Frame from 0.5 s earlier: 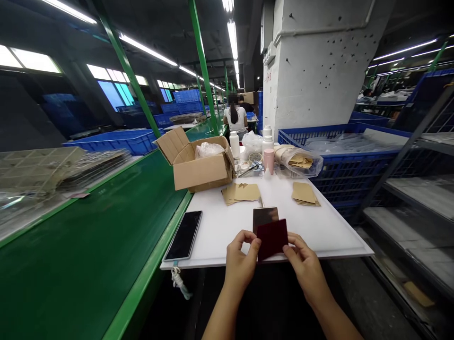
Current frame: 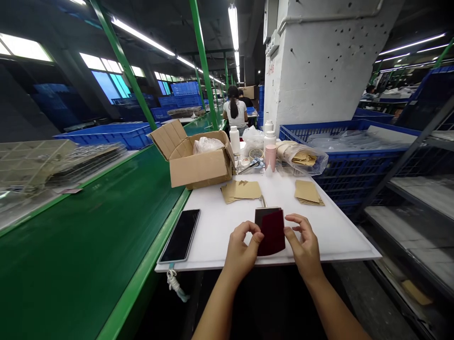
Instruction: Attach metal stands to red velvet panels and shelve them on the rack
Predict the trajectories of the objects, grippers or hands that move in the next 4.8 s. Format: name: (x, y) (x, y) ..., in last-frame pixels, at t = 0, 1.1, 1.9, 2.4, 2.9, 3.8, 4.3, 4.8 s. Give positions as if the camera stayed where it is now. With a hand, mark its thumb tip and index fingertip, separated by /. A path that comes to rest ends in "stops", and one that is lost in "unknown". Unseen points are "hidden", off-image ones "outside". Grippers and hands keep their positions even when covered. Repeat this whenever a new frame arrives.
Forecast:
left hand: (260, 231)/(259, 238) (257, 221)/(256, 229) (258, 220)/(256, 228) stops
right hand: (287, 227)/(287, 221) (283, 221)/(282, 227) (283, 221)/(282, 226) (283, 220)/(283, 226) (284, 221)/(284, 227) (280, 229)/(281, 235) (284, 223)/(285, 230) (284, 221)/(284, 228)

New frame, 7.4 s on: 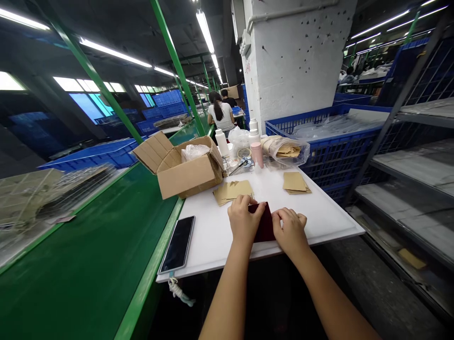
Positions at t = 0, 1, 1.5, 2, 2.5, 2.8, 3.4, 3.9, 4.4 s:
red velvet panel: (262, 223) (259, 219) (260, 219) (270, 225) (270, 232) (277, 230) (271, 236) (272, 240) (271, 249)
left hand: (261, 204)/(255, 207) (255, 219)/(251, 214) (256, 233)/(255, 227) (272, 244)/(272, 240) (272, 255)/(269, 242) (271, 272)/(273, 246) (273, 264)/(274, 249) (278, 264)/(275, 251) (285, 276)/(280, 261)
right hand: (275, 214)/(272, 220) (264, 215)/(267, 214) (268, 231)/(267, 219) (278, 244)/(283, 227) (293, 240)/(278, 239) (292, 242)/(282, 245) (287, 250)/(278, 236) (291, 250)/(278, 234) (277, 262)/(276, 243)

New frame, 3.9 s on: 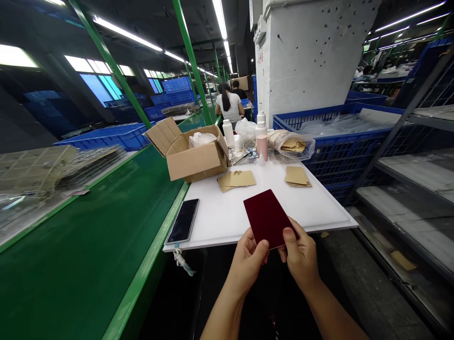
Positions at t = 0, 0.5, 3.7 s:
left hand: (272, 239)/(271, 231) (277, 250)/(274, 240) (262, 183)/(264, 190)
right hand: (285, 229)/(275, 216) (272, 237)/(272, 224) unknown

